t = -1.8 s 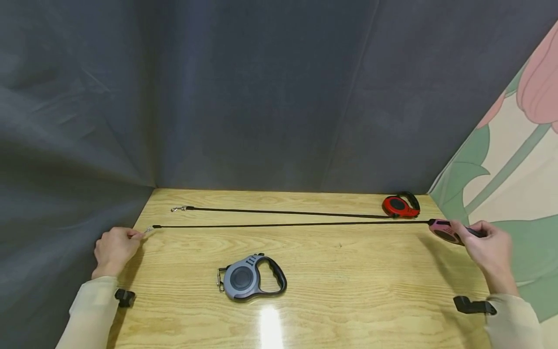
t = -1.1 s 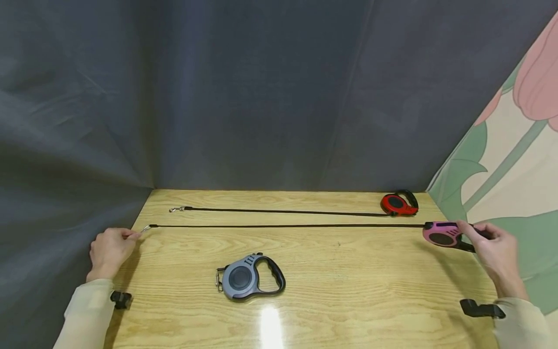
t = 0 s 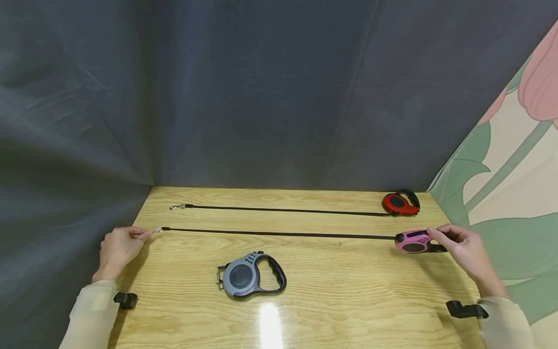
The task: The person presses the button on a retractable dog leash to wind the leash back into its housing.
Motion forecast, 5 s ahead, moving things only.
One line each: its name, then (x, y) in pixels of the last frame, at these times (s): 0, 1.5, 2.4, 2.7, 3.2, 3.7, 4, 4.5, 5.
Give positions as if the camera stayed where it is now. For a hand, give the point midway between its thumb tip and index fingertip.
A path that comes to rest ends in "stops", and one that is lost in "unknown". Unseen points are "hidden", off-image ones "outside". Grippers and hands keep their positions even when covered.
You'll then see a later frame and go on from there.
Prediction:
pink retractable dog leash: (417, 242) (390, 244) (381, 246) (374, 247) (368, 249) (364, 249) (361, 250) (360, 250) (356, 251)
left hand: (155, 235) (170, 233) (178, 236) (185, 237) (189, 239) (191, 241) (193, 242) (196, 242) (198, 242)
right hand: (436, 235) (407, 243) (399, 245) (392, 246) (386, 249) (381, 250) (380, 251) (378, 251) (374, 251)

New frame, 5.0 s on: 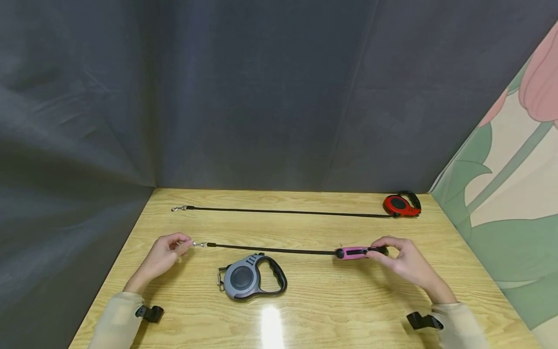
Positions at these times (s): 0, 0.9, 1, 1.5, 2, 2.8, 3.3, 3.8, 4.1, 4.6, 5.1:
pink retractable dog leash: (357, 253) (338, 252) (335, 252) (327, 252) (321, 254) (312, 254) (309, 255) (306, 255) (304, 255) (299, 257) (291, 258)
left hand: (199, 243) (209, 243) (212, 244) (218, 246) (221, 247) (225, 248) (228, 249) (232, 250) (236, 251) (243, 253) (250, 256)
right hand: (374, 253) (355, 251) (352, 252) (343, 251) (337, 253) (328, 252) (324, 254) (321, 255) (320, 254) (315, 258) (308, 259)

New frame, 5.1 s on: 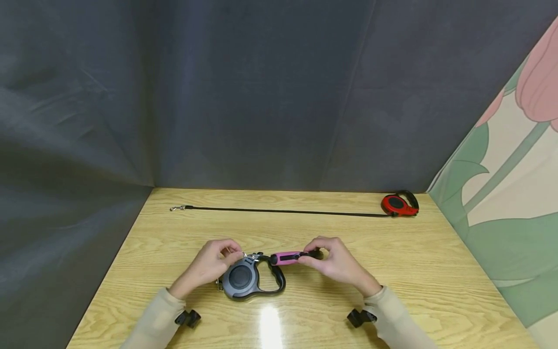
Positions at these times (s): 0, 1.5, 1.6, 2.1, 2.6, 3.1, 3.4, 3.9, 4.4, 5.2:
pink retractable dog leash: (289, 258) (314, 266) (314, 266) (321, 264) stops
left hand: (249, 256) (297, 262) (304, 262) (316, 265) (322, 266) (321, 271) (317, 269) (288, 255) (246, 244) (203, 234)
right hand: (306, 259) (329, 252) (331, 250) (335, 252) (339, 263) (340, 264) (345, 260) (367, 246) (386, 235) (405, 220)

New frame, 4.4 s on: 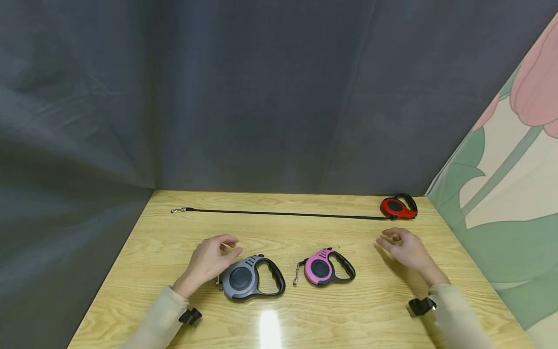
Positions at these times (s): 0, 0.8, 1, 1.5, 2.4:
left hand: (246, 245) (204, 236) (199, 234) (192, 230) (184, 216)
right hand: (385, 237) (403, 222) (409, 219) (408, 218) (414, 220)

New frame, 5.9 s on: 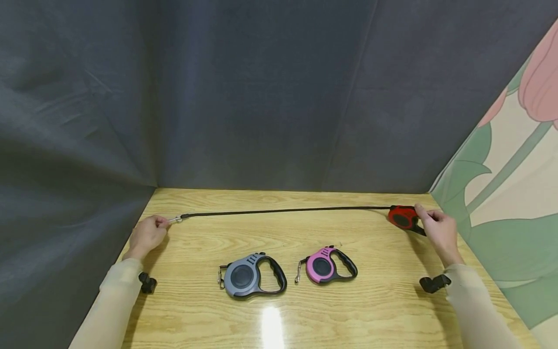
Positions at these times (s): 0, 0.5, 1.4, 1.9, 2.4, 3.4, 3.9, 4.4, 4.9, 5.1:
red retractable dog leash: (406, 218) (413, 218) (416, 222) (409, 227) (399, 228) (386, 231) (381, 232) (374, 232) (366, 231) (363, 231)
left hand: (173, 223) (160, 223) (155, 223) (161, 223) (165, 224) (173, 224) (174, 224) (180, 227) (186, 227) (188, 227)
right hand: (424, 214) (432, 215) (438, 217) (432, 219) (422, 222) (407, 224) (399, 223) (390, 224) (382, 225) (379, 225)

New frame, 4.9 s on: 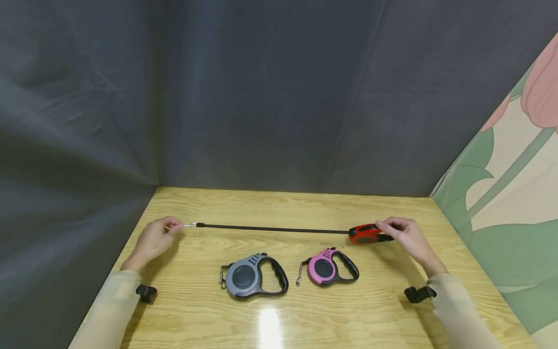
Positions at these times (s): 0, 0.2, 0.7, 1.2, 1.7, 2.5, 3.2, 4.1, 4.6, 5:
red retractable dog leash: (368, 234) (365, 233) (360, 234) (353, 236) (345, 237) (331, 234) (318, 236) (313, 237) (310, 239) (307, 240)
left hand: (187, 226) (190, 226) (194, 227) (198, 229) (202, 232) (210, 234) (217, 235) (222, 237) (228, 239) (232, 240)
right hand: (384, 227) (381, 227) (376, 228) (369, 230) (360, 230) (346, 229) (333, 232) (327, 233) (324, 235) (321, 236)

